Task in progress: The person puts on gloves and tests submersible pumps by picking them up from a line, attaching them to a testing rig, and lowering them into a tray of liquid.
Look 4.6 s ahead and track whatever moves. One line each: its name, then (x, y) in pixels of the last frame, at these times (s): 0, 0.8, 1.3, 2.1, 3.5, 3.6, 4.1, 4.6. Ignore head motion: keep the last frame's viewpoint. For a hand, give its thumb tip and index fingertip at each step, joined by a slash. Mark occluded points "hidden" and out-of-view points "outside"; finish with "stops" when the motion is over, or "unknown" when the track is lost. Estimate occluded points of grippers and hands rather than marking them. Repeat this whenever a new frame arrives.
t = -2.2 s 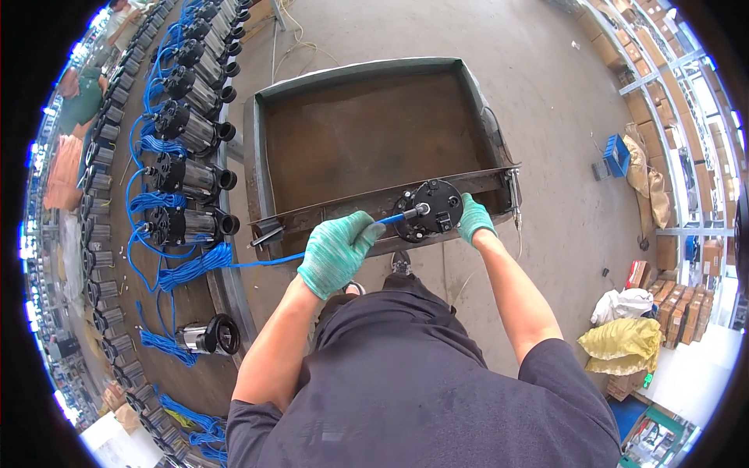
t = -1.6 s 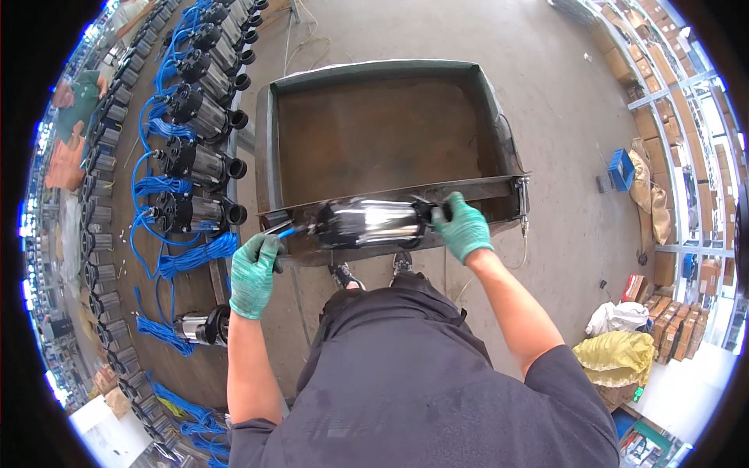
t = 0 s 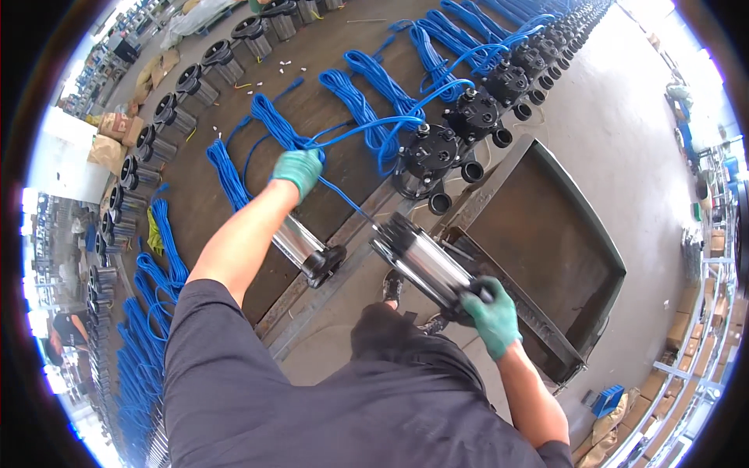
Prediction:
steel and black submersible pump with blue cable: (428, 268) (338, 200) stops
steel and black submersible pump with blue cable: (424, 164) (424, 164) (439, 173) (498, 324) (488, 303) stops
metal test tube fitting: (573, 375) (573, 375) (573, 375) (573, 375) (566, 373) (567, 376) (537, 353) (534, 353)
left hand: (314, 163)/(312, 157) (362, 177)/(362, 167) (439, 133)/(445, 162) (480, 280)/(478, 291) (475, 300)/(468, 277) (479, 305)/(472, 280) stops
right hand: (467, 298)/(472, 288) (396, 224)/(401, 218) (496, 304)/(485, 305) (534, 351)/(535, 337) (553, 374)/(554, 382) (554, 374)/(553, 380) (530, 355)/(531, 348) (527, 351)/(525, 345)

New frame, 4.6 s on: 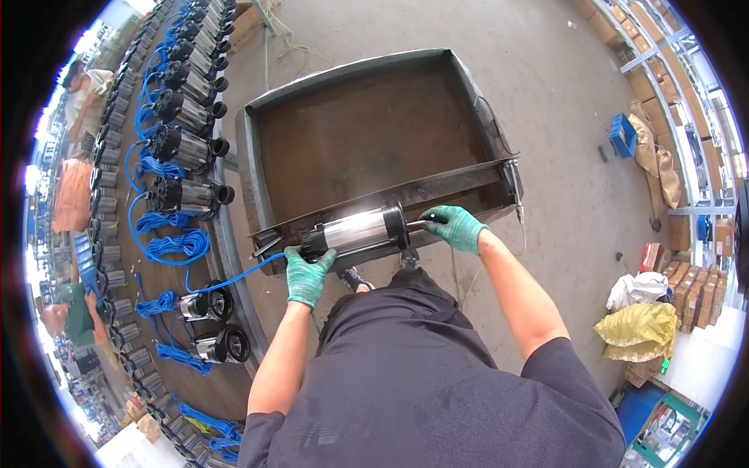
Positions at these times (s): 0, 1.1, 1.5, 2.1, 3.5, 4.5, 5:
right hand: (425, 224)/(423, 219) (427, 204)/(432, 208) (430, 201)/(437, 224) (434, 213)/(428, 208) (429, 208)/(422, 213) (442, 226)/(440, 212) (504, 164)/(517, 166)

